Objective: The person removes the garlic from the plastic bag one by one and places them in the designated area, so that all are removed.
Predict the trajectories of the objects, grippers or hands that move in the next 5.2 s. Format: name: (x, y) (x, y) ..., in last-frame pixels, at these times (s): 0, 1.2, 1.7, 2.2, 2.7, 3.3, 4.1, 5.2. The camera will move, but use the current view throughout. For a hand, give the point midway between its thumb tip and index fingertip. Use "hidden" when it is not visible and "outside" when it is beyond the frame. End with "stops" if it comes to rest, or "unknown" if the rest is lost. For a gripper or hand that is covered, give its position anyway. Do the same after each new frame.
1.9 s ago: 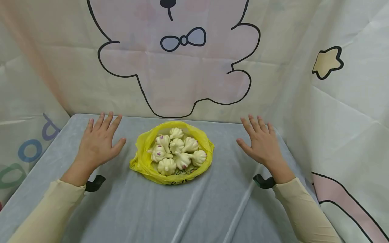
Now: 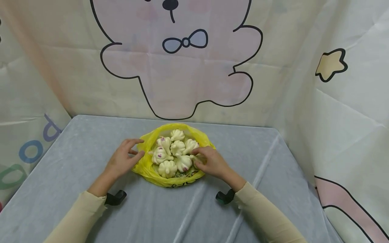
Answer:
white garlic bulb: (198, 160) (199, 153) (213, 143) (222, 144) (224, 146) (223, 146) (220, 138) (209, 123)
right hand: (195, 159) (203, 147) (218, 136) (227, 137) (228, 138) (229, 137) (229, 137) (215, 135)

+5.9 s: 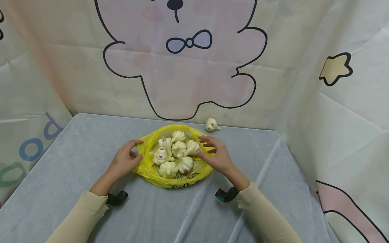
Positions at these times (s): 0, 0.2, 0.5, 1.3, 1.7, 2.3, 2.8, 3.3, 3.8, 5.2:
white garlic bulb: (185, 163) (185, 163) (185, 163) (184, 164) (185, 164) (186, 164) (188, 162) (196, 150) (212, 143) (224, 147)
right hand: (201, 145) (195, 149) (188, 154) (186, 159) (183, 160) (184, 162) (187, 158) (198, 146) (214, 140) (226, 143)

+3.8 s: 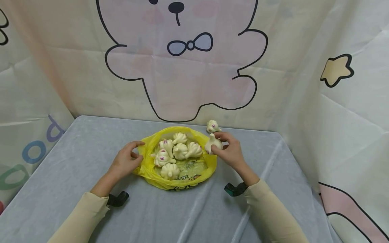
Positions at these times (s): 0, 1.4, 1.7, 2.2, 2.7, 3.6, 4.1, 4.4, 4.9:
white garlic bulb: (213, 145) (225, 149) stops
right hand: (216, 141) (227, 145) (227, 145) (228, 143) (229, 140) (210, 144) (197, 151) (193, 153) (192, 156)

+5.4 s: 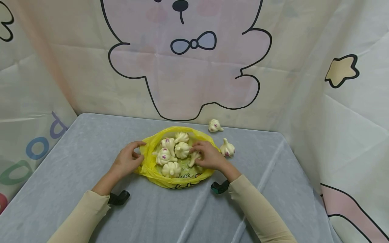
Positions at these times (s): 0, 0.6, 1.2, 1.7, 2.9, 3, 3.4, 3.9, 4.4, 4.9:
white garlic bulb: (196, 156) (197, 156) (200, 150) (211, 139) (227, 155) (227, 156) (226, 160) stops
right hand: (195, 158) (198, 158) (198, 152) (208, 140) (230, 153) (230, 154) (229, 156) (228, 157) (226, 157) (225, 157)

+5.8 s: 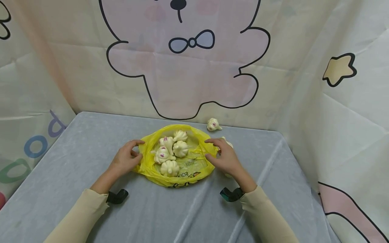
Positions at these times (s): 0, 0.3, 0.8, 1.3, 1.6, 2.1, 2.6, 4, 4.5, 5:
white garlic bulb: (181, 148) (181, 148) (181, 148) (180, 149) (180, 149) (180, 149) (183, 150) (219, 142) (235, 149) (239, 155)
right hand: (208, 149) (198, 147) (183, 146) (178, 148) (178, 149) (180, 146) (185, 143) (225, 134) (240, 140) (242, 148)

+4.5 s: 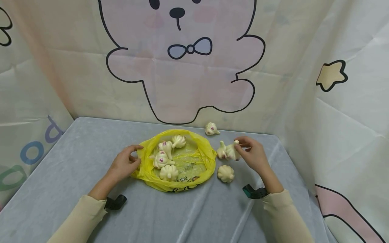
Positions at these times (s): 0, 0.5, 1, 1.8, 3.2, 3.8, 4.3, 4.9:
white garlic bulb: (233, 152) (237, 158) (234, 161) (233, 162) hidden (235, 162) stops
right hand: (238, 143) (240, 151) (237, 154) (233, 154) (211, 143) (198, 139) (184, 140) (178, 143)

